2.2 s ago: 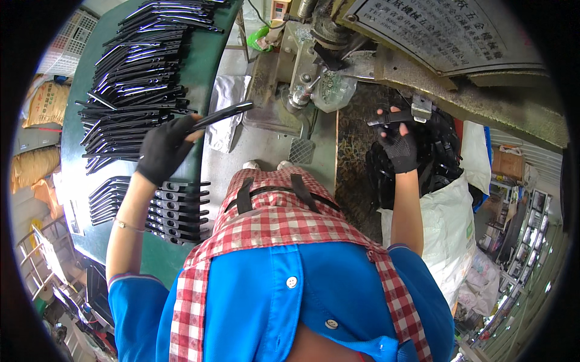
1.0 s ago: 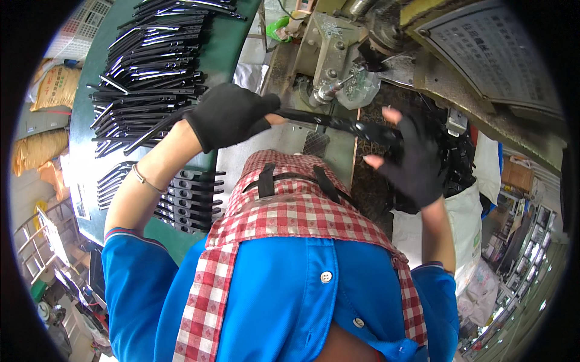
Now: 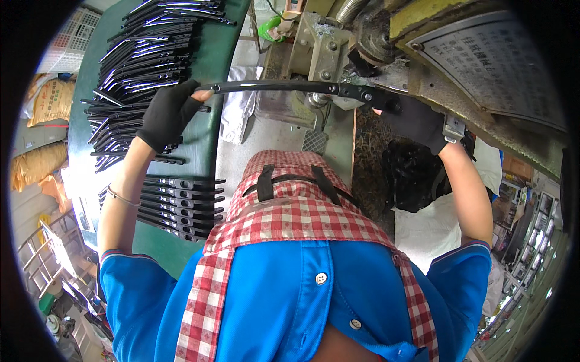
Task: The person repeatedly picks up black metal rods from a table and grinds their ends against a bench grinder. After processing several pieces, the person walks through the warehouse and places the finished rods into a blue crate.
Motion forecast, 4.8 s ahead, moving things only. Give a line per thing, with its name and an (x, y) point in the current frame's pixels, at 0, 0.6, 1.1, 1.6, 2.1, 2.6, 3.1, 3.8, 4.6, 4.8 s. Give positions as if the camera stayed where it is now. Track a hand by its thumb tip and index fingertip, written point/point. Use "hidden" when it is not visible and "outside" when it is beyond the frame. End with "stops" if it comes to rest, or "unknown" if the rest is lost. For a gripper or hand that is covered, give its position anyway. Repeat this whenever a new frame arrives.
bent black metal rod: (219, 87) (224, 71) (217, 63) (216, 64) (149, 146) (148, 237) (141, 227) (141, 227) hidden hidden
black plastic end fitting: (379, 98) (371, 95) (357, 96) (360, 100) (275, 118) (197, 246) (186, 245) stops
bent black metal rod: hidden hidden hidden hidden hidden (139, 162) (139, 162) (131, 131) (245, 121) (242, 131)
black plastic end fitting: hidden hidden hidden hidden hidden hidden hidden (406, 145) (417, 127) (395, 135)
left hand: (208, 93)/(196, 99) (216, 71)/(200, 77) (257, 66)/(261, 56) (262, 69)/(267, 55) (206, 130)/(213, 113) (155, 244)/(150, 233) (154, 180)/(149, 173) (129, 143)/(131, 128) (284, 129)/(269, 122) (279, 137)/(264, 132)
right hand: (376, 110)/(381, 87) (367, 112)/(369, 96) (362, 116)/(368, 106) (350, 93)/(351, 86) (345, 87)/(350, 85) (372, 67)/(370, 64) (363, 67)/(360, 61) (396, 143)/(402, 139) (468, 150)/(464, 137) (449, 148)/(443, 136)

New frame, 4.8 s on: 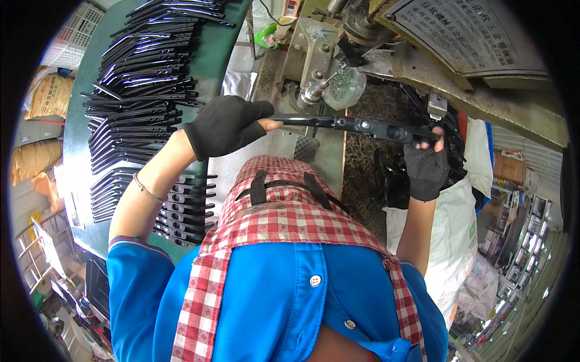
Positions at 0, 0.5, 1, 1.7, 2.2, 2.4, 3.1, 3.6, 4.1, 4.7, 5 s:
bent black metal rod: (237, 119) (213, 111) (217, 105) (240, 57) (236, 48) (235, 49) (226, 46) (126, 186) (133, 218) hidden hidden
black plastic end fitting: (385, 131) (359, 136) (353, 120) (367, 87) (361, 90) (360, 93) (351, 83) (198, 164) (183, 228) hidden hidden
left hand: (274, 126)/(258, 123) (263, 122)/(247, 112) (270, 116)/(250, 109) (290, 71)/(275, 64) (293, 72)/(288, 59) (288, 72)/(288, 59) (301, 75)/(312, 60) (152, 178)/(155, 172) (138, 213)/(137, 204) (142, 167)/(146, 157) (142, 164)/(142, 155)
right hand: (439, 142)/(432, 131) (350, 150)/(360, 134) (342, 136)/(355, 124) (355, 99)/(364, 83) (349, 108)/(360, 96) (353, 104)/(362, 89) (340, 100)/(341, 96) (339, 89)/(341, 85) (355, 71)/(354, 74) (346, 71)/(346, 71) (347, 79)/(348, 77)

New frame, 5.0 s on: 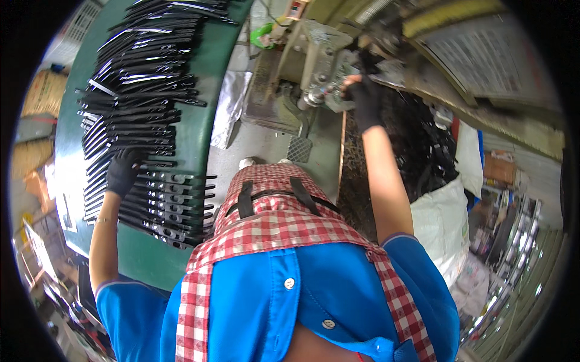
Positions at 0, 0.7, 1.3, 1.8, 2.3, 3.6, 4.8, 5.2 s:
bent black metal rod: (127, 159) (164, 122) (238, 118) (240, 111) (244, 73) (230, 58) (128, 208) hidden
black plastic end fitting: hidden (410, 115) (390, 122) (379, 116) (379, 93) (362, 97) (181, 223) hidden
left hand: (137, 163)/(138, 153) (175, 125)/(178, 111) (291, 124)/(268, 119) (292, 119)/(270, 113) (301, 86)/(279, 79) (280, 78)/(278, 64) (135, 206)/(136, 200) (148, 158)/(147, 148)
right hand: (348, 83)/(349, 81) (411, 120)/(410, 115) (441, 118)/(433, 131) (422, 106)/(419, 119) (403, 80)/(394, 67) (347, 105)/(347, 103) (349, 82)/(347, 79) (354, 73)/(356, 71)

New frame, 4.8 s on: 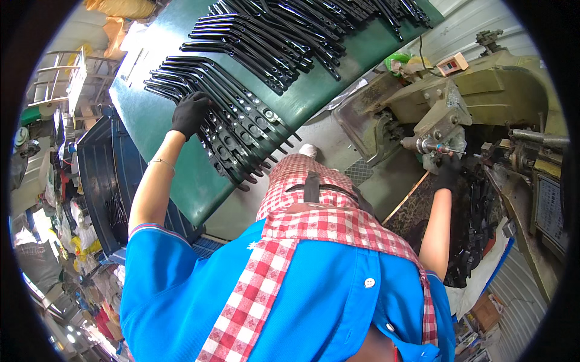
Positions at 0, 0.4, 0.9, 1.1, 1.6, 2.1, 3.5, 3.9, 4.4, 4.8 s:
bent black metal rod: hidden hidden (248, 59) (305, 72) (345, 92) (373, 113) (408, 79) (414, 72) (404, 68) (396, 66)
black plastic end fitting: hidden hidden hidden (418, 233) (453, 229) (460, 208) (471, 180) (468, 176) (456, 171) (457, 173)
left hand: (206, 108)/(210, 104) (251, 80)/(257, 72) (258, 74)/(267, 67) (324, 94)/(342, 86) (375, 124)/(378, 115) (404, 153)/(393, 133) (434, 127)/(436, 114) (435, 122)/(435, 110) (429, 122)/(434, 112) (418, 111)/(424, 102)
right hand: (445, 152)/(444, 149) (464, 152)/(465, 151) (438, 229)/(439, 229) (415, 224)/(423, 229) (482, 241)/(477, 234) (494, 230)/(486, 235) (460, 181)/(471, 177) (459, 178)/(465, 173) (448, 171)/(460, 166) (414, 181)/(416, 177)

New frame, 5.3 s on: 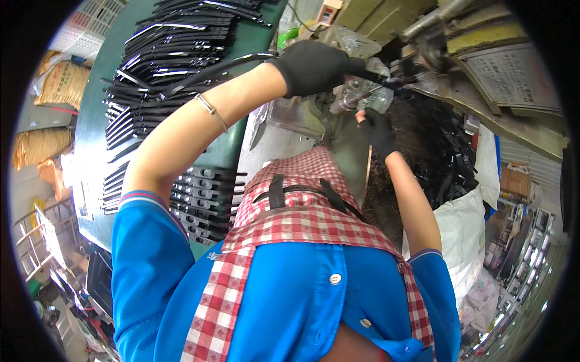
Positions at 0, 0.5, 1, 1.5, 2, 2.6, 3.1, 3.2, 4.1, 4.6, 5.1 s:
bent black metal rod: (276, 57) (150, 170) (153, 175) hidden hidden hidden hidden hidden hidden hidden hidden
black plastic end fitting: (394, 83) (223, 177) (207, 193) hidden hidden hidden hidden hidden hidden hidden hidden
bent black metal rod: hidden (154, 142) (154, 142) (154, 142) (157, 149) (201, 111) (310, 109) (309, 111) (302, 102) (298, 72) (287, 64)
black plastic end fitting: hidden hidden hidden hidden hidden (456, 160) (435, 137) (432, 135) (408, 118) (402, 95) (396, 95)
left hand: (341, 82)/(353, 73) (173, 179)/(176, 176) (167, 172)/(167, 163) (172, 153)/(174, 140) (164, 156)/(166, 144) (209, 116)/(219, 102) (343, 126)/(338, 109) (346, 127)/(339, 111) (342, 118)/(330, 106) (343, 88)/(331, 77) (337, 84)/(336, 71)
right hand: (359, 117)/(358, 113) (366, 95)/(371, 95) (368, 94)/(373, 93) (384, 87)/(382, 84) (406, 112)/(407, 104) (451, 161)/(454, 156) (473, 136)/(467, 145) (472, 133)/(465, 143) (452, 108)/(447, 123) (447, 82)/(441, 92) (435, 93)/(427, 97)

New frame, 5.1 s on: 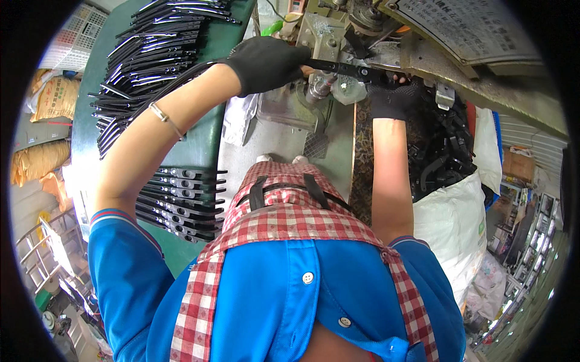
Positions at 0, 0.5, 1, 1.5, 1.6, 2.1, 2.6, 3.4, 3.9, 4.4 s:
bent black metal rod: (243, 61) (237, 47) (241, 49) (235, 51) (234, 52) (174, 101) (137, 193) hidden hidden hidden
black plastic end fitting: (373, 76) (377, 76) (366, 84) (366, 84) (369, 87) (322, 95) (190, 209) hidden hidden hidden
bent black metal rod: hidden hidden hidden hidden hidden hidden hidden (144, 145) (177, 116) (232, 116)
black plastic end fitting: hidden hidden hidden hidden hidden hidden hidden hidden (425, 137) (374, 121)
left hand: (301, 72)/(299, 59) (311, 65)/(306, 56) (301, 69)/(304, 58) (293, 70)/(292, 58) (295, 71)/(294, 57) (237, 101)/(249, 91) (149, 188)/(149, 181) (153, 150)/(151, 140) (189, 118)/(198, 102) (276, 121)/(273, 104)
right hand: (417, 71)/(408, 74) (386, 73)/(380, 70) (370, 86)/(364, 85) (349, 95)/(349, 95) (345, 93)/(344, 93) (348, 82)/(352, 78) (350, 75)/(356, 76) (359, 90)/(363, 83) (421, 143)/(424, 129) (367, 129)/(372, 110)

